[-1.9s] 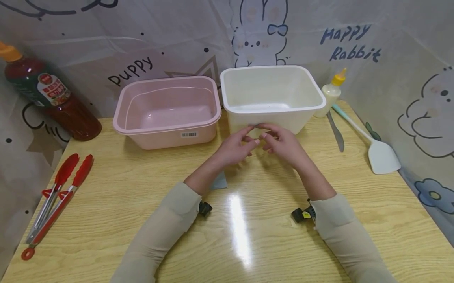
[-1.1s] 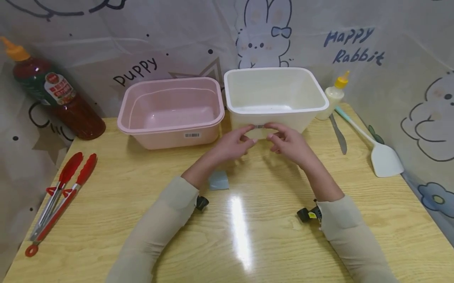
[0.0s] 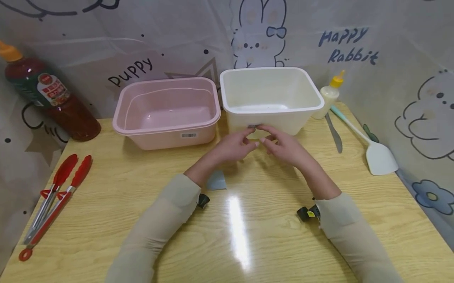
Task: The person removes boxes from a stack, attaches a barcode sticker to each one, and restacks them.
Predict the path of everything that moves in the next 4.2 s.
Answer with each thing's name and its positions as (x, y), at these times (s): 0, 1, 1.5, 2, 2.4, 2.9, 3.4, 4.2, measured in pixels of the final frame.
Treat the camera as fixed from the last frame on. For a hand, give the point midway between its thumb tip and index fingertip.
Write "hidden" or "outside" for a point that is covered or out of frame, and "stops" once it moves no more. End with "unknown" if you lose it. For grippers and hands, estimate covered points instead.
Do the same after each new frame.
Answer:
left hand: (256, 135) (252, 134) (251, 135) (250, 135) (250, 131) (249, 132) (179, 116) (127, 111)
right hand: (258, 133) (258, 132) (257, 134) (258, 136) (260, 133) (257, 132) (288, 110) (321, 92)

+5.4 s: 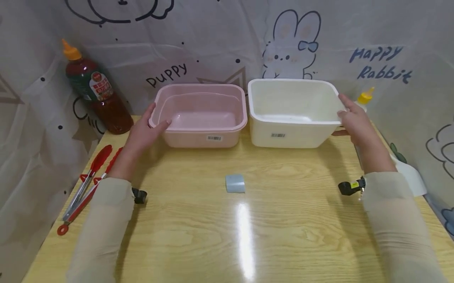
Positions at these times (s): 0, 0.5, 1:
white plastic box: (295, 112) (302, 106) (316, 81)
barcode sticker: (278, 135) (283, 128) (291, 104)
right hand: (335, 101) (342, 94) (362, 68)

